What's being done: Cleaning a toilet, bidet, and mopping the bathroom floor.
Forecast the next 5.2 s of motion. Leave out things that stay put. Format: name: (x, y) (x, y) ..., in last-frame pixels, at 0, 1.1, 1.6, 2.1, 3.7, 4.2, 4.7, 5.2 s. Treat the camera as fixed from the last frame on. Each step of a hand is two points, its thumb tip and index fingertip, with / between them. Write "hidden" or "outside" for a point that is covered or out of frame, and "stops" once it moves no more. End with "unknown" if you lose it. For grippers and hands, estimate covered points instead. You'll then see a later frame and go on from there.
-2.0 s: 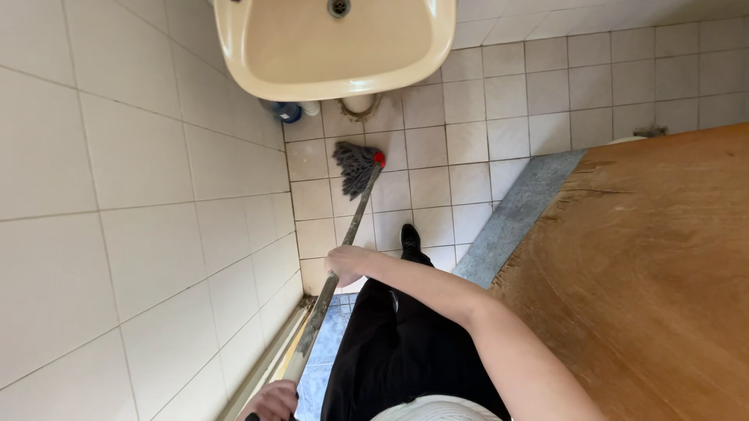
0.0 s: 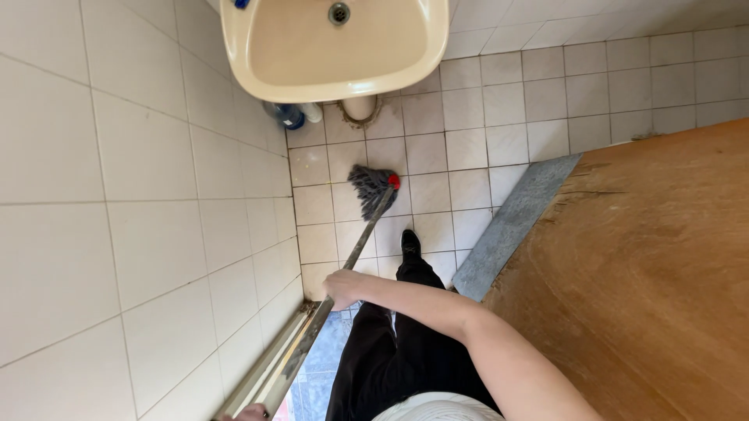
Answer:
grey string mop with red collar and long handle: (360, 243) (350, 297) (261, 403) (365, 315) outside (408, 316) (408, 332) outside
left hand: (243, 385)/(269, 394) (267, 416)/outside outside unknown
right hand: (335, 307)/(342, 299) (321, 300)/(331, 308) (258, 403)/(269, 399) (345, 360)/(346, 355) outside (381, 339)/(385, 340) (381, 328)/(389, 338) outside

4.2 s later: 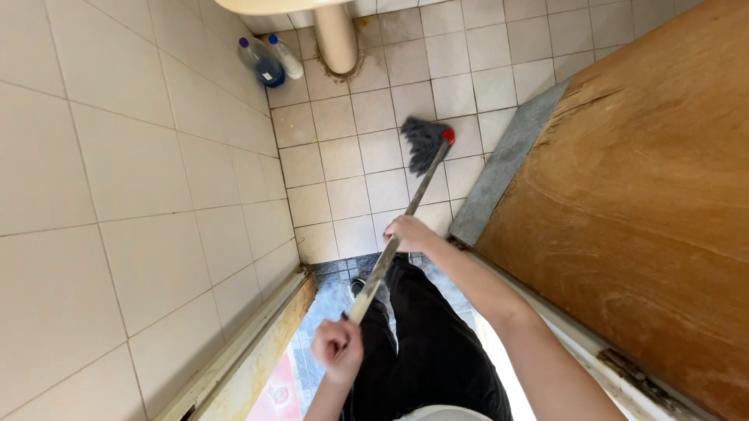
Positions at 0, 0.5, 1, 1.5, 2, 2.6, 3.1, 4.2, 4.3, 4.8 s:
grey string mop with red collar and long handle: (413, 206) (415, 218) (296, 361) outside (393, 314) (397, 328) outside (440, 255) (440, 258) (381, 371)
left hand: (347, 318)/(339, 337) (329, 312)/(334, 329) outside outside outside outside outside (411, 353)/(405, 367) (400, 351)/(395, 367) outside
right hand: (386, 245)/(390, 246) (385, 235)/(394, 243) (278, 361)/(291, 365) outside (374, 330)/(385, 331) (365, 320)/(370, 334) outside (421, 263)/(424, 267) (417, 264)/(421, 270) (348, 366)/(353, 377)

